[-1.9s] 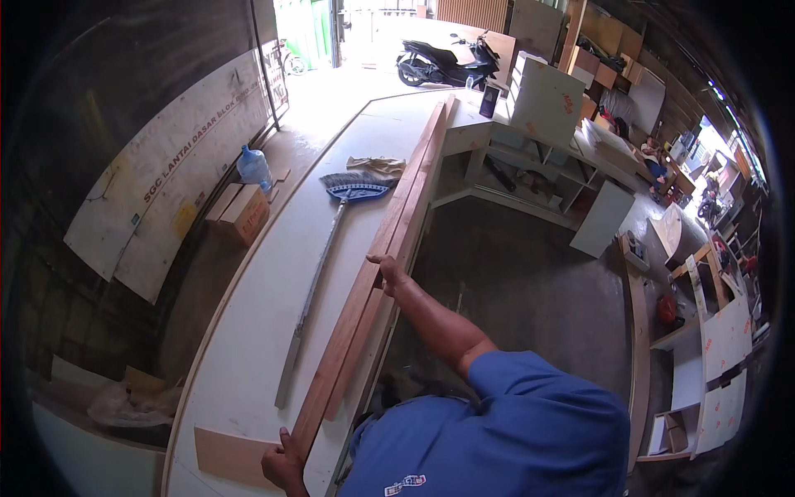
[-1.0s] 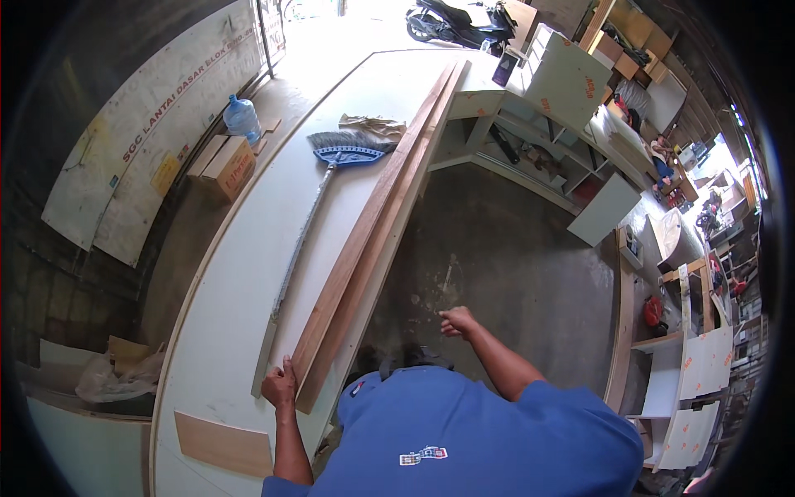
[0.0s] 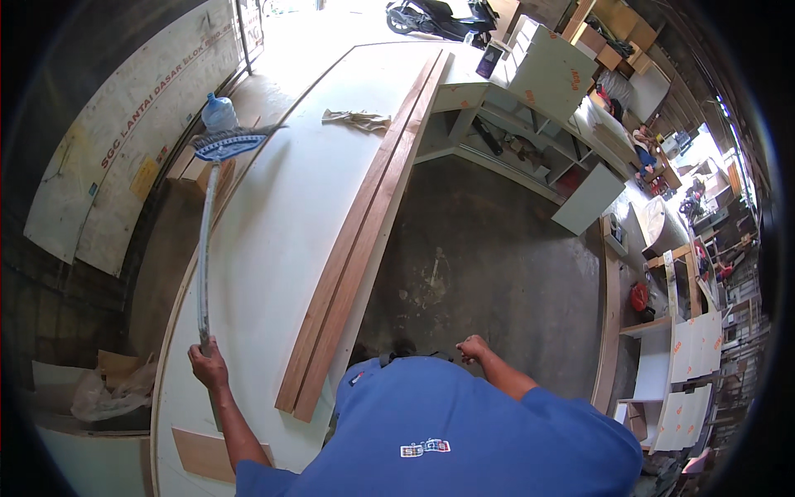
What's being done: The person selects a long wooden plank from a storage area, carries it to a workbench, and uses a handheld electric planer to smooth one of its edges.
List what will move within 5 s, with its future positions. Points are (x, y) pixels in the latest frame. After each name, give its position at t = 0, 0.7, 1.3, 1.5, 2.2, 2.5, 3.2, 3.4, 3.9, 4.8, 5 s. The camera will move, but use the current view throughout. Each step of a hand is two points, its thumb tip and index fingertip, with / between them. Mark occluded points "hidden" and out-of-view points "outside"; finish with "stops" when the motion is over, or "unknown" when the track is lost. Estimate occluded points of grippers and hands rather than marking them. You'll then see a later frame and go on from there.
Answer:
blue broom with black bristles: (205, 224) (251, 243) stops
left hand: (210, 338)/(203, 349) (337, 330)/(303, 322) (327, 352)/(295, 323) (349, 310)/(313, 283) (373, 208)/(348, 185) (398, 159)/(376, 139) (416, 128)/(398, 112) (411, 127)/(392, 112) (414, 130)/(388, 117) (470, 172)/(470, 183) (525, 224)/(529, 229)
right hand: (454, 348)/(460, 351) (430, 328)/(433, 333) (454, 334)/(457, 339) (462, 323)/(464, 331) (506, 244)/(507, 251) (488, 240)/(491, 244) (436, 103)/(439, 101) (400, 86)/(398, 80) (395, 97)/(389, 92) (399, 110)/(386, 98) (406, 126)/(391, 113)

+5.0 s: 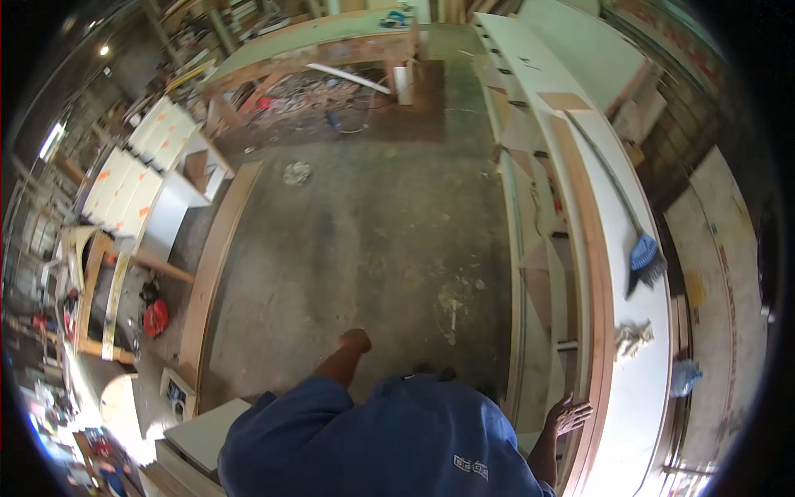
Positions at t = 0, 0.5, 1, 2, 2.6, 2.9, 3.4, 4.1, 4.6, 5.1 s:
left hand: (370, 342)/(359, 343) (350, 389)/(346, 392) (331, 325)/(337, 337) (281, 169)/(280, 178) (289, 177)/(288, 186) (290, 160)/(290, 162) (304, 121)/(302, 123) (372, 100)/(366, 104) (429, 68)/(428, 73) (438, 69)/(433, 74)
right hand: (571, 394)/(591, 402) (462, 343)/(462, 334) (420, 223)/(415, 219) (393, 176)/(392, 180) (358, 118)/(360, 118) (348, 103)/(355, 105) (369, 179)/(372, 183) (440, 104)/(443, 108) (463, 118)/(463, 123) (485, 53)/(486, 57)

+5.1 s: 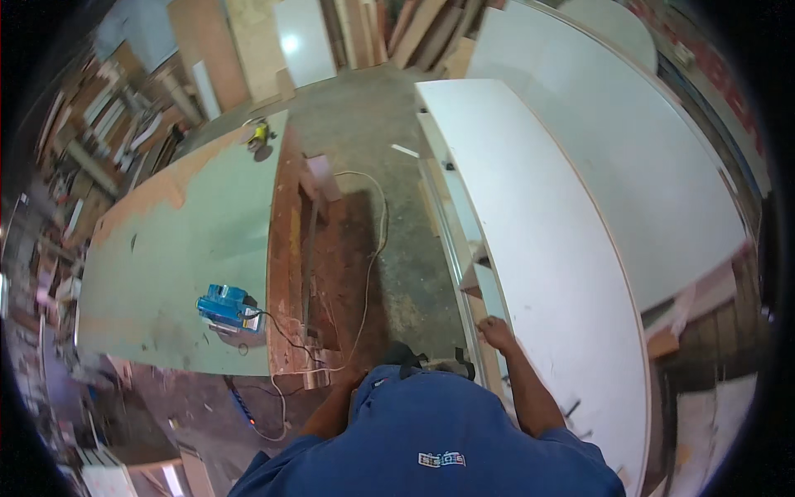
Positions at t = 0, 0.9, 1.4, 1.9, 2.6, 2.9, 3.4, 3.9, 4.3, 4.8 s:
long light-brown wooden plank: hidden hidden hidden (409, 0) (409, 0) (409, 0) (409, 0) (409, 0) (409, 0) outside
long light-brown wooden plank: hidden hidden hidden (412, 2) (412, 2) (412, 2) (412, 2) (412, 2) (412, 2) outside
left hand: (368, 370)/(361, 372) (354, 190)/(350, 200) (351, 181)/(348, 193) (348, 130)/(345, 139) (347, 89)/(342, 96) (352, 75)/(349, 81) (353, 57)/(349, 62) (357, 44)/(355, 47) (358, 34)/(358, 38) (356, 28)/(356, 31)
right hand: (477, 323)/(478, 327) (426, 164)/(426, 172) (400, 89)/(402, 95) (410, 100)/(411, 101) (413, 87)/(417, 88) (402, 55)/(405, 56) (403, 59)/(405, 61) (406, 45)/(406, 48) (417, 11)/(418, 13) outside

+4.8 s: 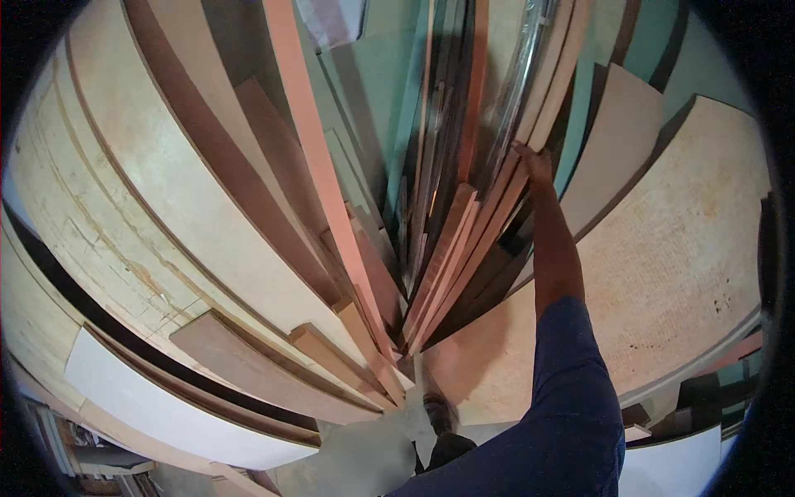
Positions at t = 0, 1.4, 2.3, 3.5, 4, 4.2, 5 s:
long light-brown wooden plank: (515, 152) outside hidden hidden hidden hidden hidden
long light-brown wooden plank: (532, 154) outside hidden hidden hidden hidden hidden
left hand: (349, 496)/outside (349, 434)/(348, 432) outside outside unknown
right hand: (522, 144)/(533, 140) outside/(516, 488) unknown

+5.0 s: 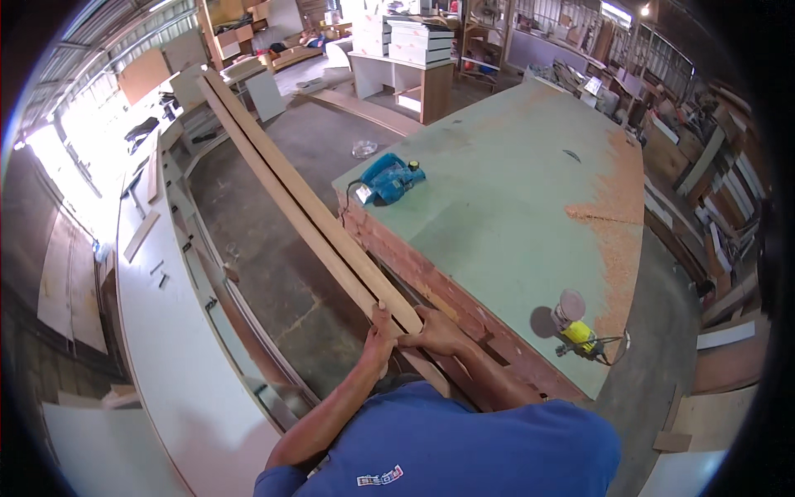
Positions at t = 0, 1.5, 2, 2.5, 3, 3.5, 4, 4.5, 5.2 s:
long light-brown wooden plank: (366, 304) (249, 95) (269, 76) (285, 80) (280, 106) (291, 102) (277, 112) (278, 112) (299, 50)
long light-brown wooden plank: (390, 298) (375, 91) (221, 235) (128, 257) (163, 295) (191, 318) (227, 364) (206, 367) (222, 371)
left hand: (384, 301)/(399, 312) (239, 91)/(261, 97) (260, 61)/(278, 70) (283, 60)/(294, 73) (283, 80)/(298, 93) (285, 97)/(299, 111) (275, 105)/(282, 118) (274, 107)/(280, 119) (292, 34)/(309, 46)
right hand: (398, 344)/(411, 317) (305, 67)/(319, 72) (225, 126)/(218, 138) (133, 173)/(130, 190) (154, 233)/(149, 259) (191, 287)/(181, 303) (225, 332)/(213, 350) (202, 338)/(191, 351) (276, 164)/(291, 168)

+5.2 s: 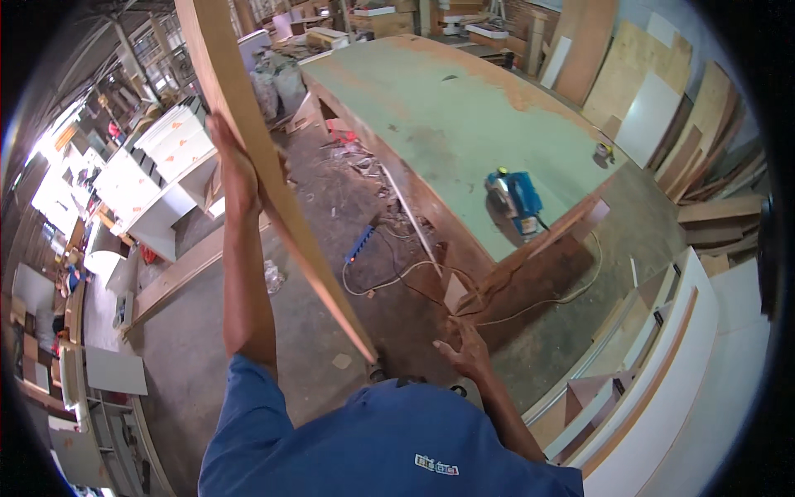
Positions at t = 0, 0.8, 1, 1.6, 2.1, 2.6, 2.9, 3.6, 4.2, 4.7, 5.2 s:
long light-brown wooden plank: (257, 155) (321, 85) (358, 108) (382, 123) (357, 98) (371, 86) (350, 69) (363, 74) (394, 119) (395, 115) (399, 125)
left hand: (208, 126)/(265, 135) (303, 79)/(335, 81) (356, 118)/(378, 122) (386, 165)/(396, 175) (437, 183)/(456, 201) (379, 99)/(394, 108) (337, 56)/(364, 60) (361, 55)/(377, 61) (431, 158)/(425, 167) (439, 186)/(419, 191) (398, 255)/(391, 267)
right hand: (438, 345)/(454, 319) (444, 333)/(470, 321) (473, 350)/(493, 340) (441, 238)/(465, 243) (386, 140)/(405, 145) (454, 110)/(449, 116) (518, 186)/(507, 190) (525, 187)/(514, 190) (560, 212)/(551, 217) (499, 204)/(498, 207) (526, 186)/(538, 189)

